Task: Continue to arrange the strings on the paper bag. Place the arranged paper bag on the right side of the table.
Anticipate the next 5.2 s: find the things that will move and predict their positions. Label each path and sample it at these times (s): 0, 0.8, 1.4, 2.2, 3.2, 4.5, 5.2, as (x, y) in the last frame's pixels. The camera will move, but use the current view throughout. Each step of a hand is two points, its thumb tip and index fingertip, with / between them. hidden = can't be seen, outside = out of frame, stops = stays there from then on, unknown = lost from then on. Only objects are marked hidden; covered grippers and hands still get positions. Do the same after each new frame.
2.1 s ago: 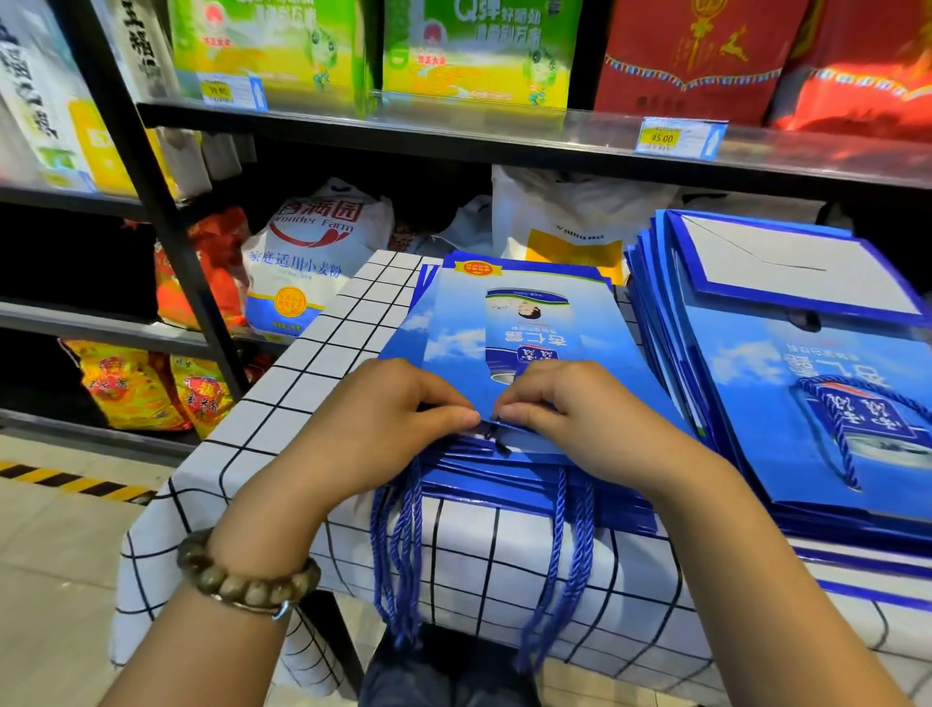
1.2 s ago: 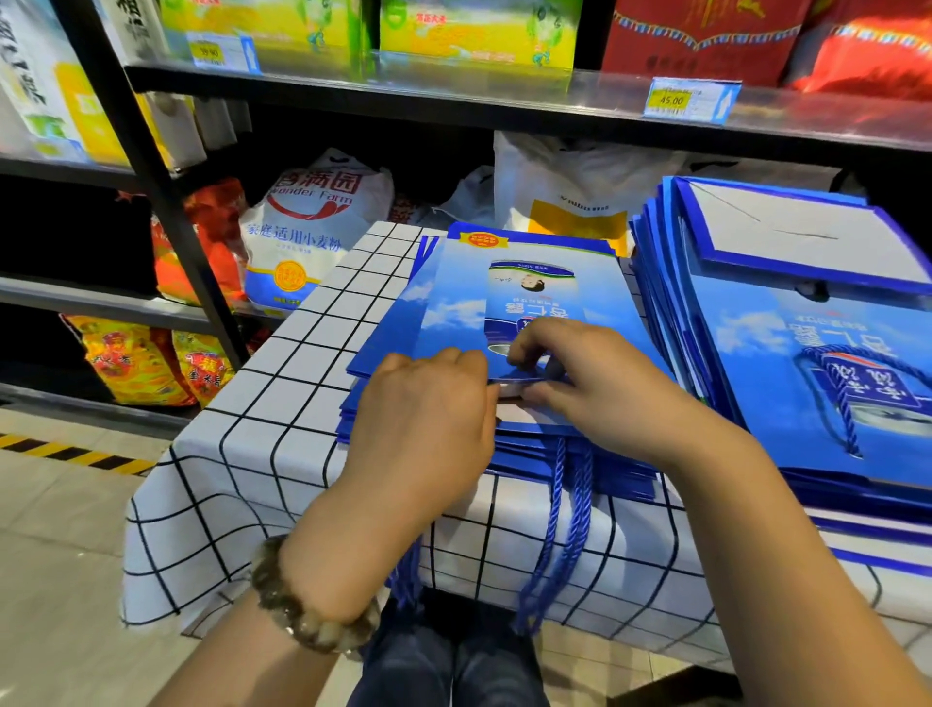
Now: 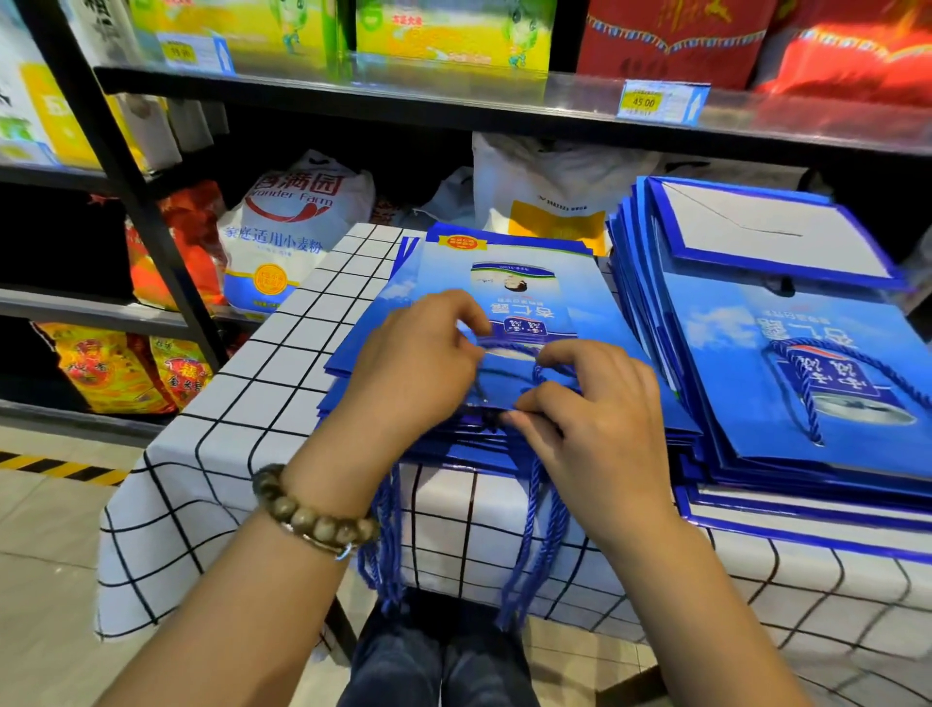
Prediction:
blue paper bag with rope handles: (510, 321) (491, 294) (767, 153) (771, 300) (795, 297) stops
blue paper bag with rope handles: hidden hidden (493, 318) (493, 318) (493, 318) (493, 318) (475, 326)
left hand: (478, 346)/(489, 333) (414, 252)/(422, 182) (596, 183)/(612, 92) (767, 354)/(736, 309) (499, 418)/(462, 401) (463, 331)/(466, 282) (522, 387)/(523, 377)
right hand: (507, 404)/(525, 404) (585, 294)/(578, 291) (887, 188)/outside (761, 340)/(779, 322) (483, 433)/(479, 411) (535, 327)/(544, 369) (542, 431)/(541, 400)

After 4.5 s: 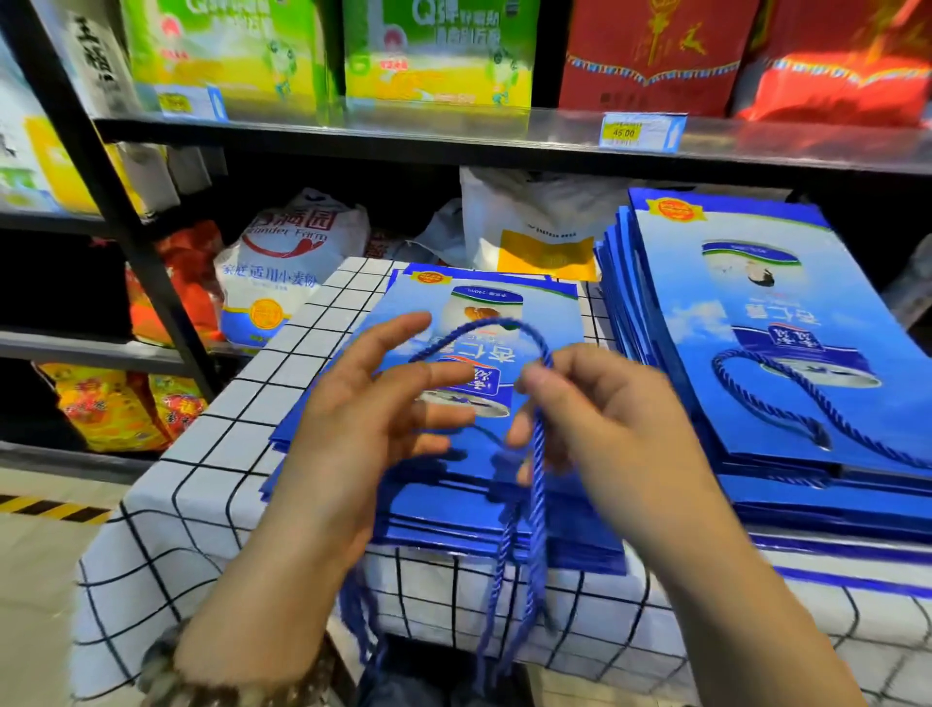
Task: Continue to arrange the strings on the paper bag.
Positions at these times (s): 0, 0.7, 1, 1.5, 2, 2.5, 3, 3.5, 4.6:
blue paper bag with rope handles: (469, 367) (459, 358) (457, 363) (462, 359) (460, 360) (460, 373) (465, 365) (469, 359) (445, 324)
left hand: (439, 368)/(441, 318) (506, 421)/(504, 412) (535, 431)/(541, 417) (555, 412)/(547, 433) (514, 456)/(527, 465) (520, 480)/(529, 483) (547, 439)/(514, 451) (522, 391)/(509, 406) (345, 377)/(374, 359)
right hand: (509, 362)/(519, 406) (526, 468)/(525, 434) (538, 493)/(529, 459) (556, 436)/(551, 440) (554, 428)/(541, 437) (546, 447)/(542, 454) (555, 475)/(545, 469) (561, 474)/(547, 473) (492, 496)/(463, 414)

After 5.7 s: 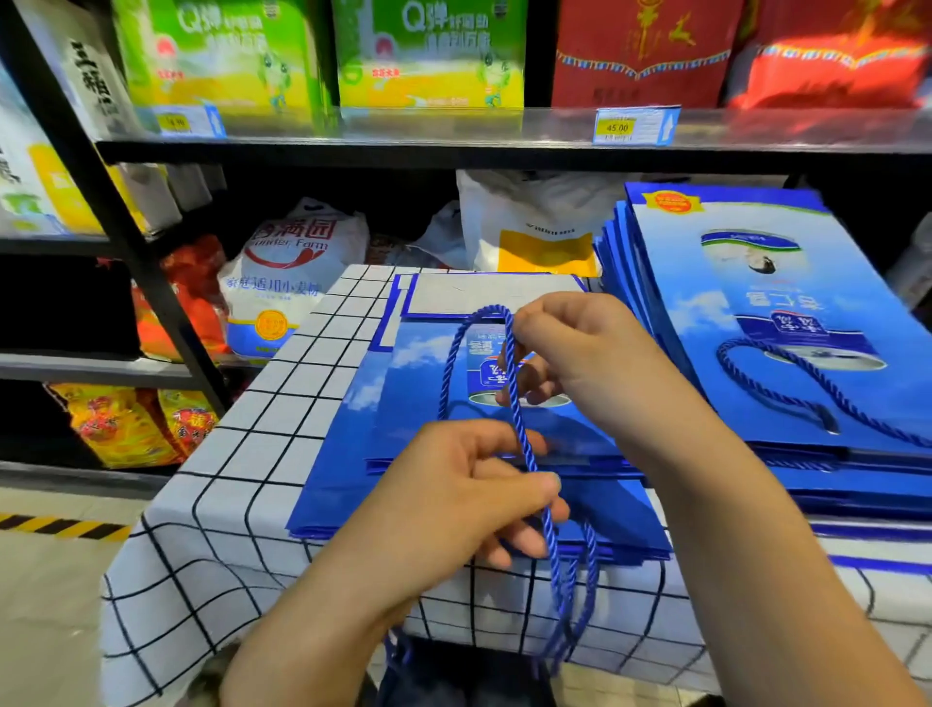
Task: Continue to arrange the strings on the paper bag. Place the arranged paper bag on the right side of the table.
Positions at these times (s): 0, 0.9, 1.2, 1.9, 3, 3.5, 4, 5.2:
blue paper bag with rope handles: (488, 364) (505, 373) (480, 394) (480, 391) (478, 377) (499, 375) (466, 384) (821, 308)
left hand: (568, 483)/(562, 460) (594, 495)/(561, 451) (541, 511)/(525, 510) (548, 482)/(516, 490) (527, 398)/(533, 369) (506, 486)/(506, 454) (474, 504)/(476, 501) (742, 261)/(727, 258)
right hand: (506, 326)/(503, 349) (603, 399)/(619, 394) (550, 461)/(574, 475) (561, 486)/(531, 478) (576, 516)/(579, 485) (670, 400)/(642, 397) (569, 407)/(547, 365) (900, 331)/(898, 280)

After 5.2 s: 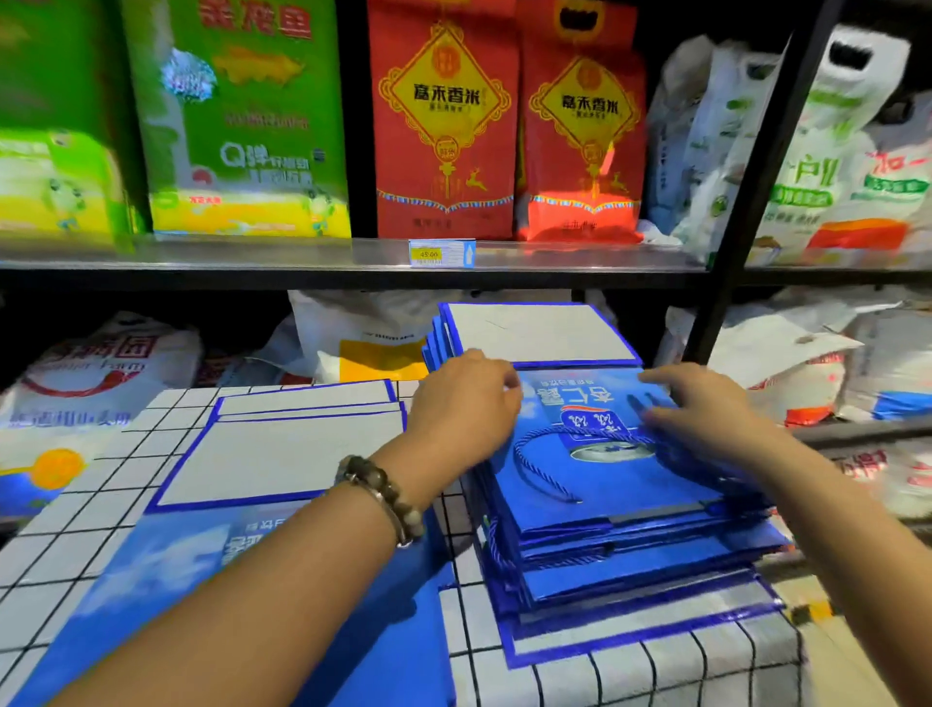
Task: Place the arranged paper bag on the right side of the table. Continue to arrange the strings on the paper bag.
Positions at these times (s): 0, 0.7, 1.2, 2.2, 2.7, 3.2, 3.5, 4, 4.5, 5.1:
blue paper bag with rope handles: (582, 405) (561, 413) (542, 414) stops
left hand: (517, 373)/(512, 369) (517, 412)/(510, 382) (265, 676)/(291, 597) outside (280, 459)/(298, 515) (197, 626)/(190, 639) (159, 646)/(147, 665) (158, 657)/(146, 651) (185, 646)/(179, 638) (183, 642)/(187, 619)
right hand: (639, 416)/(632, 375) (551, 447)/(577, 395) outside/(279, 665) (354, 605)/(356, 585) (218, 702)/outside (165, 535)/(147, 572) (197, 551)/(184, 575) (178, 613)/(202, 573) outside/(216, 685) (212, 701)/(212, 669)

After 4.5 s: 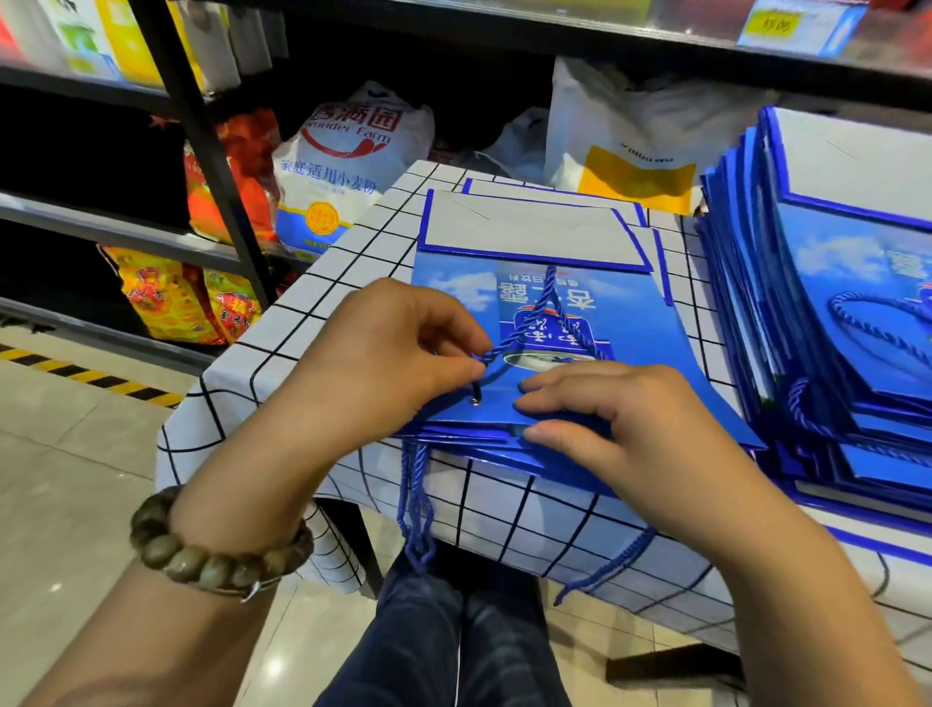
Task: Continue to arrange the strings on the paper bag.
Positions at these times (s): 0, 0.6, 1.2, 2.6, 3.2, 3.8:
blue paper bag with rope handles: (546, 313) (553, 314) (555, 311) (578, 319) (575, 315) (567, 242)
left hand: (485, 370)/(495, 360) (484, 366)/(502, 347) (522, 368)/(497, 395) (512, 354)/(520, 342) (427, 294)/(440, 321) (593, 329)/(565, 256)
right hand: (520, 436)/(505, 411) (525, 418)/(508, 397) (540, 376)/(530, 372) (534, 454)/(572, 384) (557, 363)/(562, 371) (646, 332)/(657, 322)

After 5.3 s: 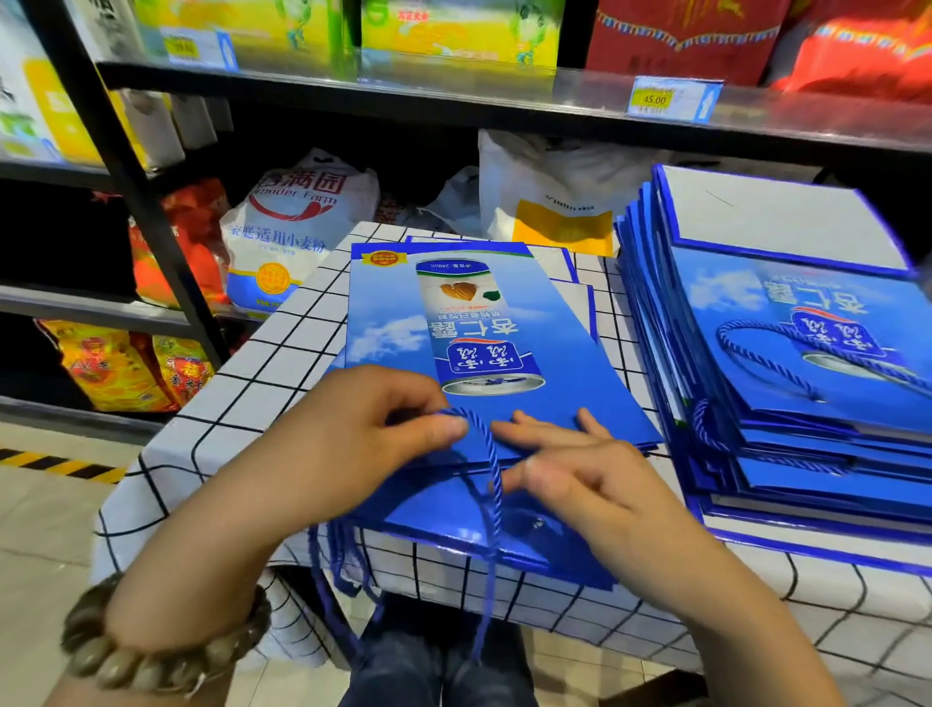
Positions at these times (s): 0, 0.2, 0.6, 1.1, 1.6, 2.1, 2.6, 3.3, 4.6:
blue paper bag with rope handles: (478, 343) (479, 340) (475, 340) (475, 340) (459, 361) (455, 366) (454, 369) (458, 367) (474, 364)
left hand: (485, 432)/(449, 442) (501, 403)/(495, 406) (568, 421)/(531, 462) (594, 340)/(594, 367) (529, 488)/(527, 476) (510, 503)/(510, 501) (498, 447)/(468, 459) (528, 493)/(516, 492) (516, 380)/(525, 350)
right hand: (516, 475)/(473, 482) (472, 490)/(494, 511) (553, 313)/(539, 326) (575, 413)/(582, 440) (578, 434)/(584, 439) (559, 451)/(564, 464) (551, 478)/(519, 478) (551, 454)/(519, 454) (567, 519)/(562, 524)

